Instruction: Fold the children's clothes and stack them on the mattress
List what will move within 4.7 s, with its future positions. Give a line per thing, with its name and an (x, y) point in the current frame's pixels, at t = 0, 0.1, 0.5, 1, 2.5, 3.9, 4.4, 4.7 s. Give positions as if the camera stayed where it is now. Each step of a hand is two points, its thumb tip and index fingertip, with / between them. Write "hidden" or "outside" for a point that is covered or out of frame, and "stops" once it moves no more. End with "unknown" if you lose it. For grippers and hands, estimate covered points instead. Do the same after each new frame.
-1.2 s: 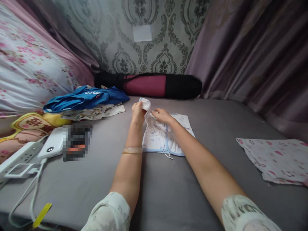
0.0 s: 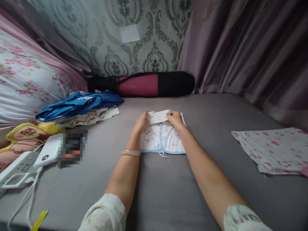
left hand: (149, 120)/(150, 114) (151, 120)/(151, 114) (151, 119)/(151, 115) (157, 119)/(160, 113) (158, 119)/(152, 115) (158, 116)/(152, 112) (159, 119)/(157, 114) (158, 127)/(156, 119)
right hand: (167, 114)/(166, 116) (168, 115)/(168, 117) (170, 118)/(171, 115) (160, 119)/(159, 113) (164, 119)/(165, 115) (167, 116)/(170, 111) (162, 119)/(161, 114) (162, 129)/(162, 121)

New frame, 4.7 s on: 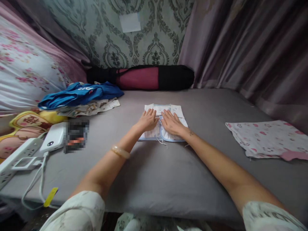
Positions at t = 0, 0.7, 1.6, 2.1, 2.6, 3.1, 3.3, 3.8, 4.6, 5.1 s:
white baby shirt with blue trim: (163, 123) (163, 123) (163, 123) (163, 123) (163, 123) (164, 121) (164, 116) (164, 112) stops
left hand: (158, 118)/(155, 111) (162, 138)/(162, 127) (149, 135)/(147, 126) (139, 141)/(143, 139) (140, 135)/(142, 136) (141, 129)/(144, 128) (142, 119)/(143, 120) (145, 107)/(146, 105) (146, 103)/(146, 105) (146, 104)/(142, 104)
right hand: (162, 120)/(161, 113) (165, 134)/(162, 125) (177, 134)/(174, 126) (188, 144)/(183, 142) (190, 139)/(182, 140) (189, 135)/(184, 135) (189, 123)/(186, 122) (183, 108)/(181, 105) (182, 105)/(181, 104) (185, 103)/(183, 106)

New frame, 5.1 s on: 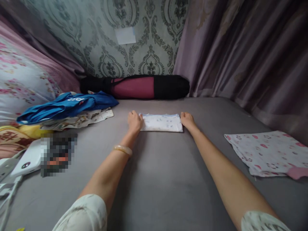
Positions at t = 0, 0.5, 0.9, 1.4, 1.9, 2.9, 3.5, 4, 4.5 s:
left hand: (141, 115)/(137, 115) (156, 121)/(156, 116) (157, 121)/(155, 116) (157, 120)/(153, 115) (154, 121)/(148, 116) (142, 117)/(141, 114) (140, 119)/(141, 116) stops
right hand: (182, 113)/(180, 116) (158, 123)/(156, 116) (158, 123)/(156, 117) (160, 122)/(160, 117) (163, 121)/(167, 116) (169, 119)/(173, 114) (163, 119)/(165, 114) (156, 118)/(157, 113) (150, 120)/(151, 114)

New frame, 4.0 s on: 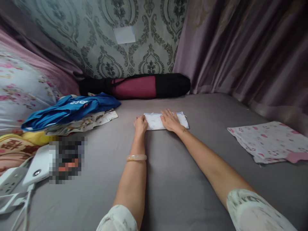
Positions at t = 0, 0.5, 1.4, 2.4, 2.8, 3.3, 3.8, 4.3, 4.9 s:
left hand: (144, 119)/(146, 116) (144, 119)/(145, 117) (138, 117)/(141, 115) (157, 117)/(158, 112) (162, 120)/(160, 116) (159, 118)/(156, 115) (155, 118)/(151, 114) (150, 117)/(151, 116) (156, 113)/(153, 110)
right hand: (162, 117)/(162, 112) (156, 119)/(156, 113) (147, 121)/(148, 116) (162, 118)/(160, 112) (164, 120)/(161, 116) (168, 119)/(167, 114) (174, 117)/(175, 113) (178, 115)/(175, 115) (182, 116)/(177, 113)

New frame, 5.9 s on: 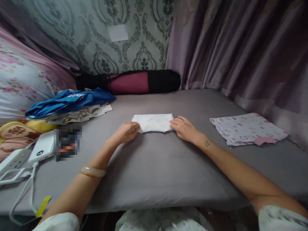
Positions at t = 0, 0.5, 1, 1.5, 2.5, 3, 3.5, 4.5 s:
left hand: (136, 130)/(141, 129) (153, 121)/(151, 115) (153, 122)/(152, 116) (151, 123)/(147, 116) (141, 118)/(138, 113) (137, 117)/(136, 113) (130, 114)/(132, 112) (146, 120)/(147, 116)
right hand: (176, 127)/(168, 127) (154, 122)/(153, 115) (155, 122)/(153, 116) (158, 122)/(158, 115) (151, 120)/(152, 113) (145, 119)/(146, 114) (137, 120)/(139, 114) (150, 121)/(151, 115)

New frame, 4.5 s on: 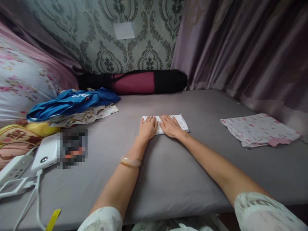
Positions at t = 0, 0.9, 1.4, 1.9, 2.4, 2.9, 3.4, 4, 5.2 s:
white baby shirt with blue trim: (164, 124) (165, 125) (164, 125) (163, 125) (219, 118) (269, 125) (274, 125) (260, 127) (271, 126)
left hand: (157, 122)/(156, 118) (153, 123)/(148, 115) (148, 124)/(143, 126) (149, 119)/(145, 120) (207, 111)/(204, 112) (250, 121)/(249, 120) (248, 124)/(247, 123) (248, 127)/(243, 126) (151, 122)/(147, 119)
right hand: (161, 123)/(160, 117) (179, 113)/(178, 110) (181, 120)/(184, 125) (182, 126)/(180, 125) (239, 119)/(237, 118) (289, 120)/(287, 119) unknown

